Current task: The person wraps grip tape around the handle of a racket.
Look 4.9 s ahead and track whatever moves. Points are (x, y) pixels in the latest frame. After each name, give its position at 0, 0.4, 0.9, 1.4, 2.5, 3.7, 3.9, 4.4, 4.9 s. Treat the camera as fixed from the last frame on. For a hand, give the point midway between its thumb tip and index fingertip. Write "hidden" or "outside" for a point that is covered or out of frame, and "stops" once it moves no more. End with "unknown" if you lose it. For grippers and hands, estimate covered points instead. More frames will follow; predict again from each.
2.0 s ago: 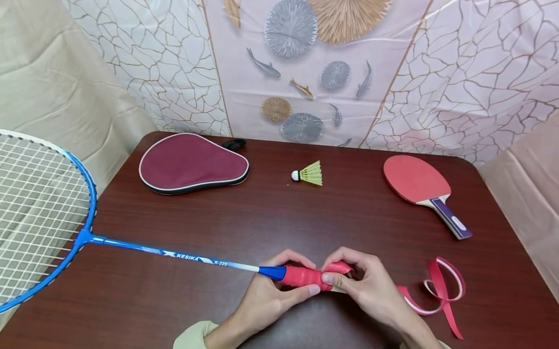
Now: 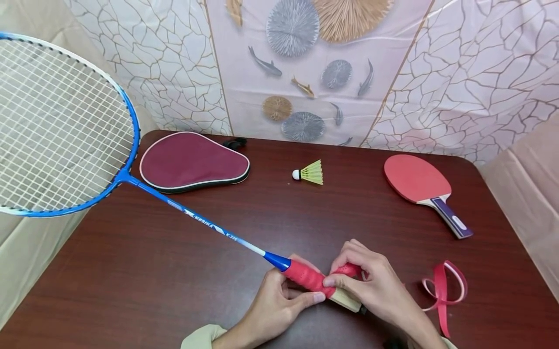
blue badminton racket: (167, 200) (161, 206) (164, 207) (153, 221) (165, 202) (155, 207) (160, 203) (160, 205) (143, 228)
left hand: (326, 281) (327, 282) (327, 282) (327, 285) (320, 273) (321, 271) (322, 273) (321, 268) (320, 272)

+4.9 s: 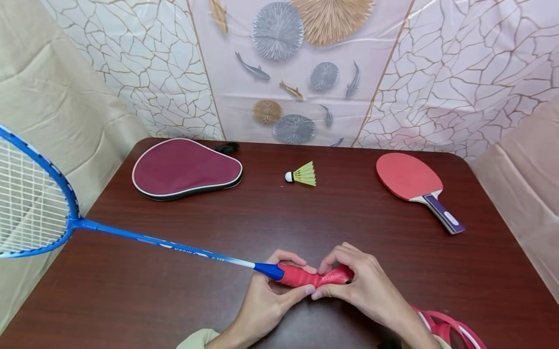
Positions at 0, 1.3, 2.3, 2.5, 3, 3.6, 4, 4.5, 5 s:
blue badminton racket: (133, 237) (144, 232) (176, 187) (161, 201) (172, 188) (162, 195) (163, 193) stops

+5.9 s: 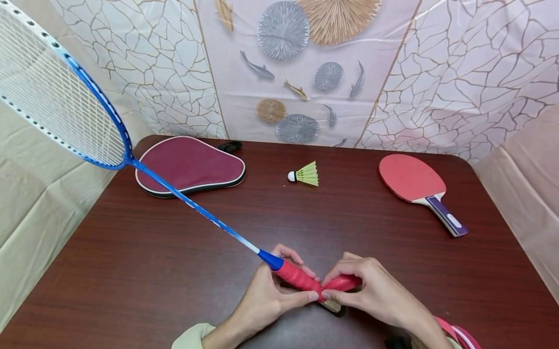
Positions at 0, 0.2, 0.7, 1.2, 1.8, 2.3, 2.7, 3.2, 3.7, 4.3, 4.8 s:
blue badminton racket: (169, 188) (168, 192) (164, 197) (165, 197) (175, 188) (194, 177) (197, 170) (197, 170) (193, 172) (194, 173) (197, 175)

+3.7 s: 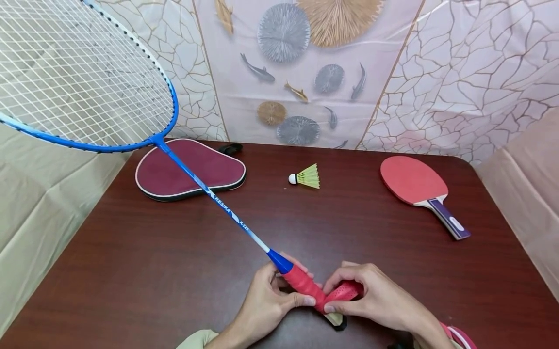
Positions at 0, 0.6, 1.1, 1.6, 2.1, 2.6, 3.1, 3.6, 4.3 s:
blue badminton racket: (193, 176) (194, 178) (197, 179) (193, 181) (181, 191) (181, 192) (177, 194) (172, 200) (170, 201)

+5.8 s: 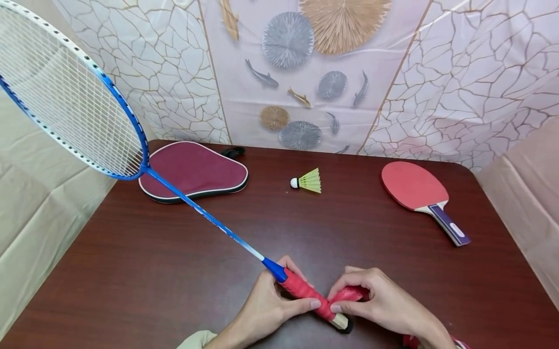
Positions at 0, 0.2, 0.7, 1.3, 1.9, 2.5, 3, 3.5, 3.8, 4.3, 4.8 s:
blue badminton racket: (182, 196) (182, 196) (185, 196) (185, 195) (184, 200) (184, 202) (169, 220) (163, 223) (160, 224) (154, 224) (175, 188)
left hand: (317, 288) (318, 289) (318, 290) (318, 290) (318, 291) (319, 297) (322, 299) (322, 299) (320, 298) (316, 292) (320, 283)

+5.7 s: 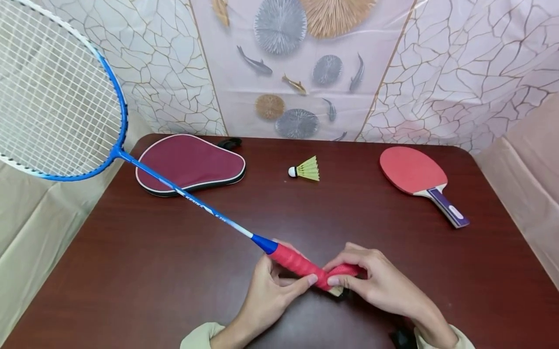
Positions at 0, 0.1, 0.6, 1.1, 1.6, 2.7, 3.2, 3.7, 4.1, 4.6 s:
blue badminton racket: (159, 177) (159, 177) (164, 177) (178, 174) (181, 176) (181, 176) (173, 176) (176, 177) (183, 177) (176, 177)
right hand: (333, 277) (337, 274) (335, 271) (331, 275) (331, 281) (333, 282) (334, 280) (333, 284) (331, 288) (331, 289)

